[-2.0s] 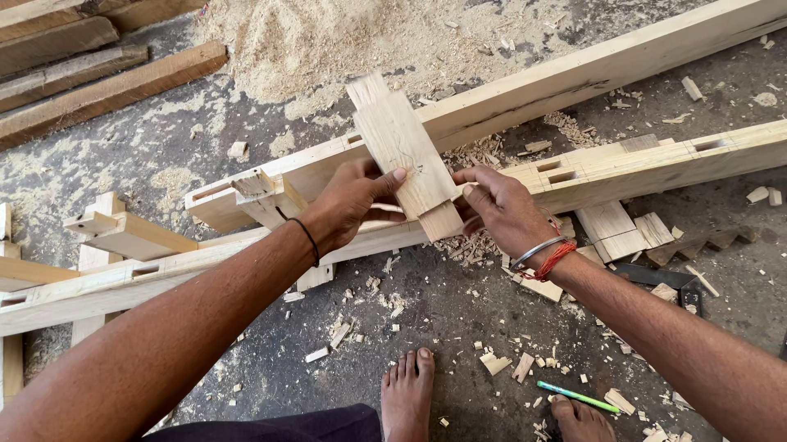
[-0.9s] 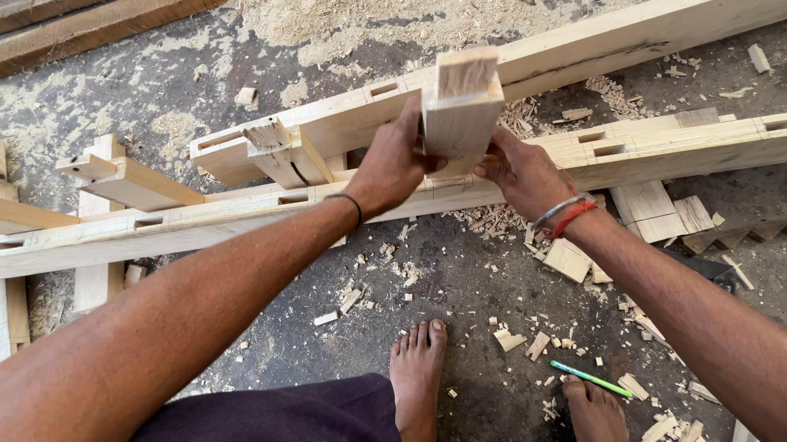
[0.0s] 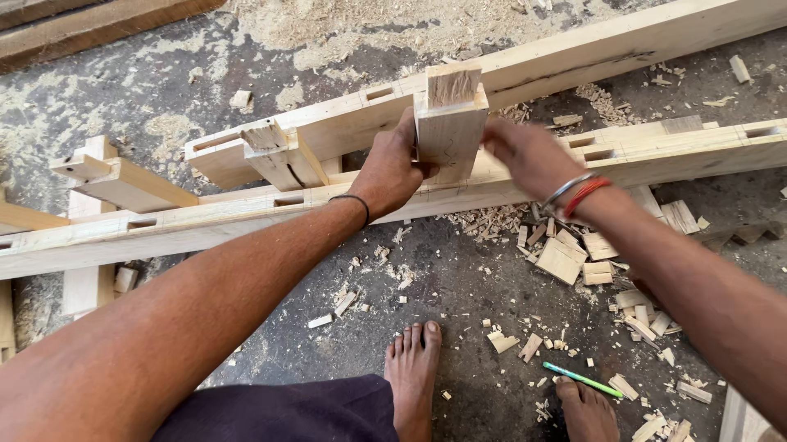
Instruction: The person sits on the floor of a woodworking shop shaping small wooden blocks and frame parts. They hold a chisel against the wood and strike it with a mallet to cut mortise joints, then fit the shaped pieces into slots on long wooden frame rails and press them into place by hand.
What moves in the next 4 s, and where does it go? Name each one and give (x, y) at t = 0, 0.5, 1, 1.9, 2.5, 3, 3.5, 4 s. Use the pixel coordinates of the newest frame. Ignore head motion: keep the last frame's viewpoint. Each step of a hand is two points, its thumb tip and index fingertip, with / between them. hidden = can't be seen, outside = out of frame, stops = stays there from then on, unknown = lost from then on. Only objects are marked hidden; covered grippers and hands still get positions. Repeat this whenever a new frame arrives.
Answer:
short wooden block with tenons: (449, 126) (448, 129) (453, 144) (448, 145) (437, 142) (440, 144) (441, 130) (459, 85)
left hand: (431, 166)/(426, 121) (429, 169)/(429, 126) (434, 178)/(429, 136) (428, 194)/(432, 168) (423, 189)/(432, 165) (425, 186)/(434, 162) (427, 177)/(436, 158) (442, 70)/(430, 64)
right hand: (494, 151)/(488, 139) (524, 344)/(537, 323) (383, 30)/(403, 55) (465, 178)/(459, 164) (461, 182)/(457, 164) (467, 175)/(460, 165) (470, 164)/(461, 154) (492, 115)/(484, 71)

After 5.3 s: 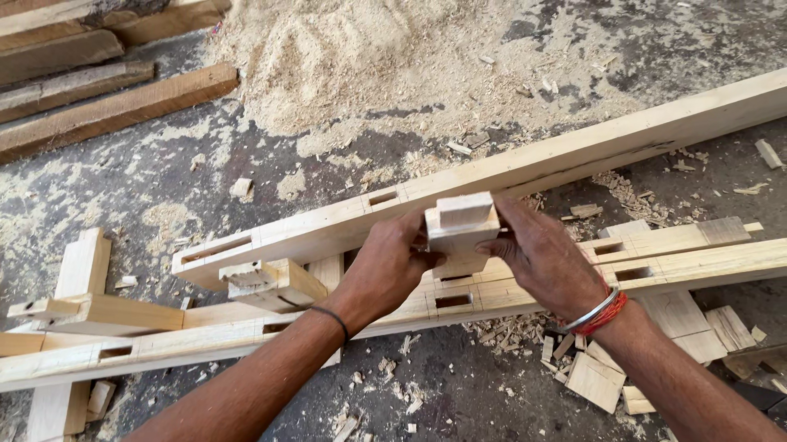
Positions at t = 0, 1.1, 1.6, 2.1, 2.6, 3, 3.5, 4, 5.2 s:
short wooden block with tenons: (462, 233) (464, 245) (467, 250) (459, 256) (463, 240) (463, 227) (467, 236) (480, 229) (465, 234)
left hand: (441, 254)/(435, 231) (445, 271)/(438, 248) (450, 272)/(435, 250) (445, 270)/(434, 227) (420, 287)/(426, 275) (446, 297)/(448, 268) (445, 294)/(454, 271) (458, 290)/(458, 270) (429, 295)/(424, 282)
right hand: (482, 247)/(481, 203) (487, 262)/(482, 225) (503, 227)/(491, 217) (389, 179)/(414, 199) (398, 147)/(439, 183) (402, 129)/(440, 158) (415, 140)/(457, 174) (440, 132)/(463, 155) (418, 130)/(444, 159)

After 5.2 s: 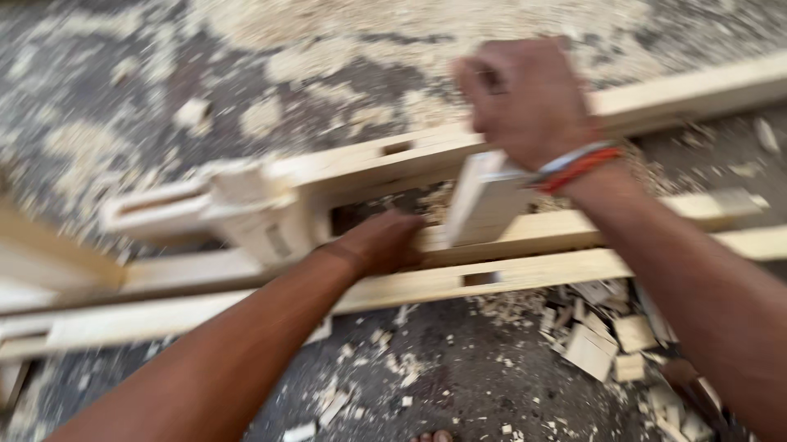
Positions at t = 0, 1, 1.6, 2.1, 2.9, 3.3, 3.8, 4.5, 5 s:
short wooden block with tenons: (489, 199) hidden (370, 205) (416, 213) (457, 211) (589, 102) (698, 299) outside outside
left hand: (422, 258)/(416, 243) (308, 292)/(320, 278) (308, 284)/(328, 273) (361, 271)/(374, 269) (410, 245)/(414, 234) (470, 202)/(481, 186) (734, 390)/(780, 306) outside outside
right hand: (452, 63)/(473, 105) (458, 148)/(407, 171) (450, 167)/(411, 165) (452, 205)/(433, 187) (485, 198)/(470, 184) (770, 58)/(719, 64) (745, 280)/(694, 268) outside outside

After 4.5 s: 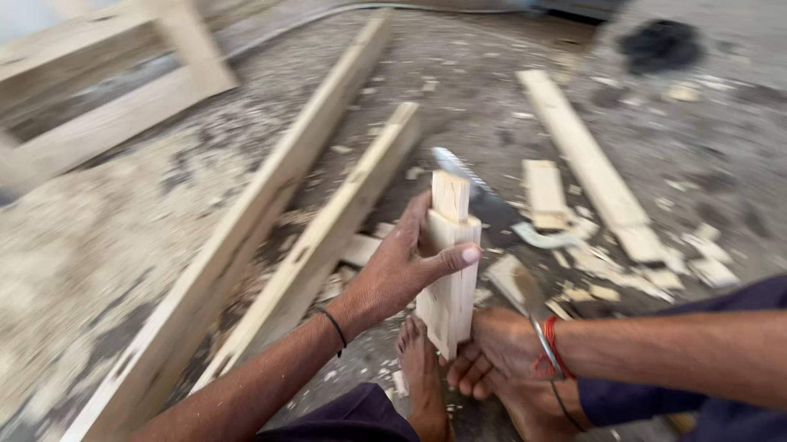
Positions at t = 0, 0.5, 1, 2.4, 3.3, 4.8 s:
short wooden block with tenons: (449, 264) (476, 206) (483, 260) (481, 274) (473, 264) (473, 264)
wide chisel with wooden handle: (427, 282) (427, 282) (427, 282) (427, 282) (437, 280) (454, 175)
adze hammer with wooden handle: hidden (616, 342) (628, 381) (638, 364) (630, 349) (637, 315)
left hand: (468, 242)/(432, 193) (483, 280)/(488, 212) (477, 326)/(483, 284) (489, 332)/(478, 291) (407, 294)/(413, 286) (441, 162)/(432, 151)
right hand: (451, 329)/(447, 364) (583, 244)/(593, 251) (601, 369)/(626, 370) (605, 360)/(625, 381) (602, 359)/(623, 379) (639, 366)/(663, 372)

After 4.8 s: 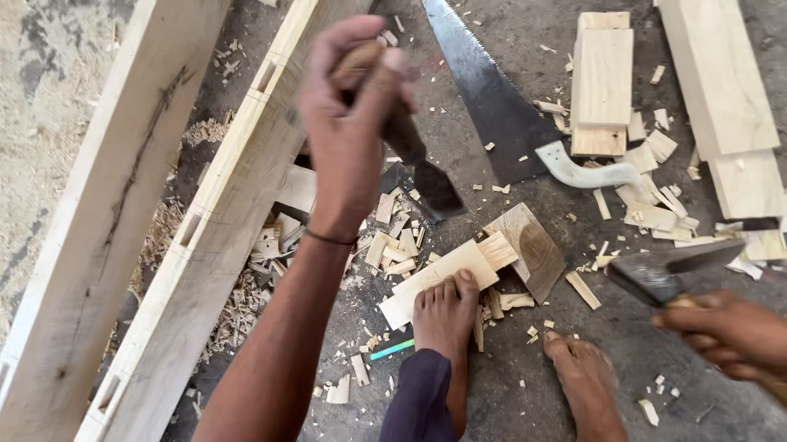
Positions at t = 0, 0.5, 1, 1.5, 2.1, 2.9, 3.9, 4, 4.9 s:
short wooden block with tenons: (445, 277) (445, 277) (445, 277) (445, 277) (445, 277) (454, 266) (448, 262) (446, 265) (463, 259)
second short wooden block with tenons: (603, 83) (603, 83) (603, 83) (603, 80) (374, 247) (354, 318) (383, 304) (382, 305) (372, 292)
wide chisel with wooden handle: (403, 133) (349, 121) (437, 206) (362, 198) (317, 338) (293, 372) (333, 347) (334, 345) (321, 331)
adze hammer with wooden handle: (701, 313) (682, 338) stops
left hand: (397, 62)/(380, 33) (333, 58)/(313, 36) (404, 134)/(393, 111) (358, 127)/(344, 106) (379, 242)/(372, 248) (346, 313)/(334, 309) (368, 268)/(346, 261) (367, 264)/(347, 264) (358, 269)/(337, 272)
right hand: (667, 318)/(697, 328) (625, 284)/(635, 276) (507, 248)/(502, 242) (579, 128)/(619, 84) (405, 299)/(409, 256) (410, 305)/(403, 281) (407, 294)/(391, 261) (403, 292)/(389, 259) (404, 303)/(388, 260)

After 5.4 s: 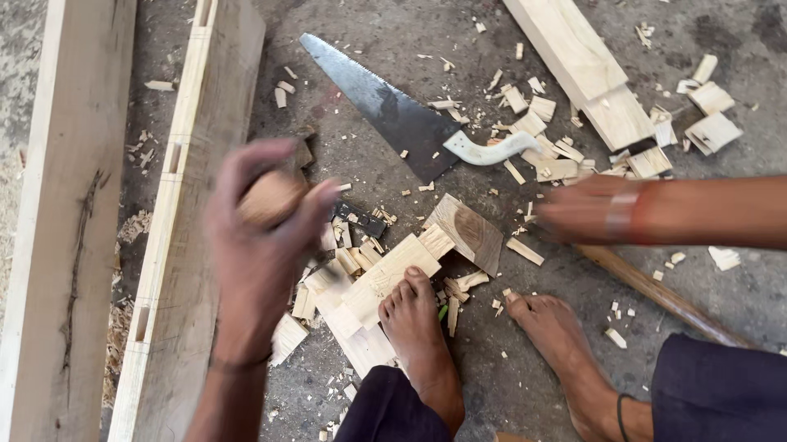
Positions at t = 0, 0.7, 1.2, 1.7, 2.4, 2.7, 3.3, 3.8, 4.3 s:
wide chisel with wooden handle: (280, 209) (466, 196) (412, 202) (409, 219) (453, 209) (442, 175) (460, 182) (458, 183) (455, 190)
adze hammer with wooden handle: (630, 275) (615, 263) (619, 286) (620, 271) (602, 268) (602, 269) (595, 257) (579, 185) (558, 192)
left hand: (333, 198)/(301, 170) (508, 212)/(500, 195) (455, 216)/(452, 201) (456, 231)/(454, 217) (479, 235)/(492, 197) (479, 203)/(481, 174) (491, 208)/(486, 171) (489, 201)/(490, 167) (484, 193)/(487, 165)
right hand: (501, 264)/(509, 264) (584, 265)/(599, 261) (558, 270)/(593, 270) (434, 332)/(432, 323) (558, 254)/(562, 236) (576, 267)/(583, 235) (565, 205)/(572, 241) (532, 188)/(563, 188) (519, 198)/(522, 175)

